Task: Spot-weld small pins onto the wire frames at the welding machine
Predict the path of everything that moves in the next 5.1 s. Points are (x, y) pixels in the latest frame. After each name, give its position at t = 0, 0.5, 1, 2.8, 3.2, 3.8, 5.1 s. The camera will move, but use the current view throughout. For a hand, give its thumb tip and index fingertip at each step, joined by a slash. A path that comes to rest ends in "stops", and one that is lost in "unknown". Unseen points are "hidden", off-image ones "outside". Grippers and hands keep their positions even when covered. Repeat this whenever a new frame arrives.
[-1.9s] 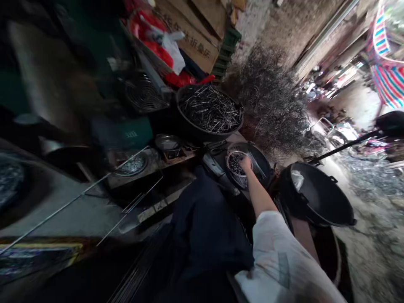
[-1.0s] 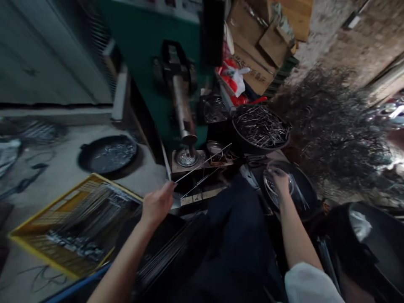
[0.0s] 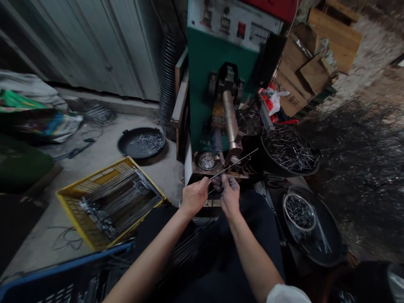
stack of wire frames: (188, 244) (188, 244) (188, 244) (188, 244) (188, 244) (183, 250) (181, 252)
left hand: (208, 182)/(206, 185) (212, 178)/(210, 181) (210, 177)/(211, 177) unknown
right hand: (223, 174)/(222, 177) (227, 170)/(226, 173) (226, 167)/(226, 171) (204, 251)/(208, 254) (210, 242)/(212, 245) (228, 234)/(226, 235) (198, 239)/(193, 235)

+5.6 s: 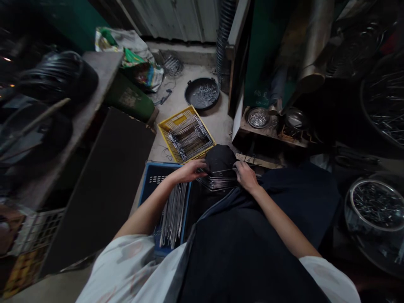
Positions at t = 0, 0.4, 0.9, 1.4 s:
left hand: (208, 173)/(208, 174) (194, 169)/(197, 167) (186, 165)/(190, 164) (199, 162)/(204, 157)
right hand: (234, 169)/(232, 169) (234, 178)/(233, 174) (236, 177)/(234, 177) (237, 163)/(236, 164)

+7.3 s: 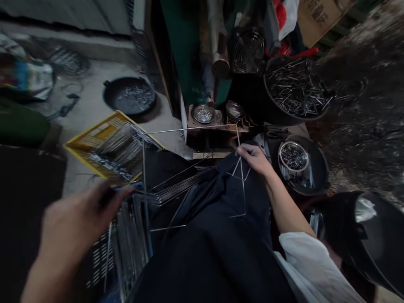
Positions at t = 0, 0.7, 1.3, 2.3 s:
rectangular wire frame: (194, 177) (186, 178) (172, 188) (221, 157)
small U-shaped wire piece: (240, 170) hidden hidden (250, 159)
left hand: (141, 190)/(133, 182) (234, 119)/(222, 120) (229, 135)/(219, 133) (180, 178)/(173, 164)
right hand: (237, 148)/(237, 157) (237, 134)/(232, 148) (230, 148)/(227, 160) (267, 142)/(261, 150)

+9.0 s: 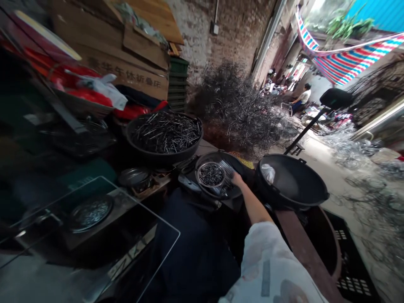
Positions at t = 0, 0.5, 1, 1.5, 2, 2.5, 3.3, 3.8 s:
rectangular wire frame: hidden (60, 289) outside outside outside (31, 299) outside outside
straight wire rod: hidden (111, 256) (57, 289) (57, 284) (60, 282) (54, 275) (10, 253) outside

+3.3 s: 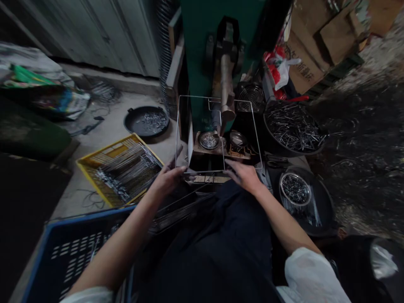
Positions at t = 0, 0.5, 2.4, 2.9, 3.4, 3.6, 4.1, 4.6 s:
rectangular wire frame: (218, 135) (213, 110) (225, 193) (220, 174) (215, 156) (215, 156) (201, 158) (195, 157)
straight wire rod: (222, 143) (217, 111) hidden hidden hidden hidden hidden hidden
small metal pin: hidden hidden hidden hidden (281, 171) (245, 155) (223, 145) (218, 141)
small U-shaped wire piece: (215, 104) (210, 81) hidden hidden hidden hidden hidden hidden
left hand: (188, 169)/(182, 149) (186, 136)/(180, 119) unknown
right hand: (226, 173)/(224, 162) (227, 138)/(229, 133) (272, 180)/(268, 185) (293, 189)/(294, 185) (276, 168)/(275, 169) (245, 153)/(245, 157) (223, 143)/(225, 148) (217, 141)/(219, 146)

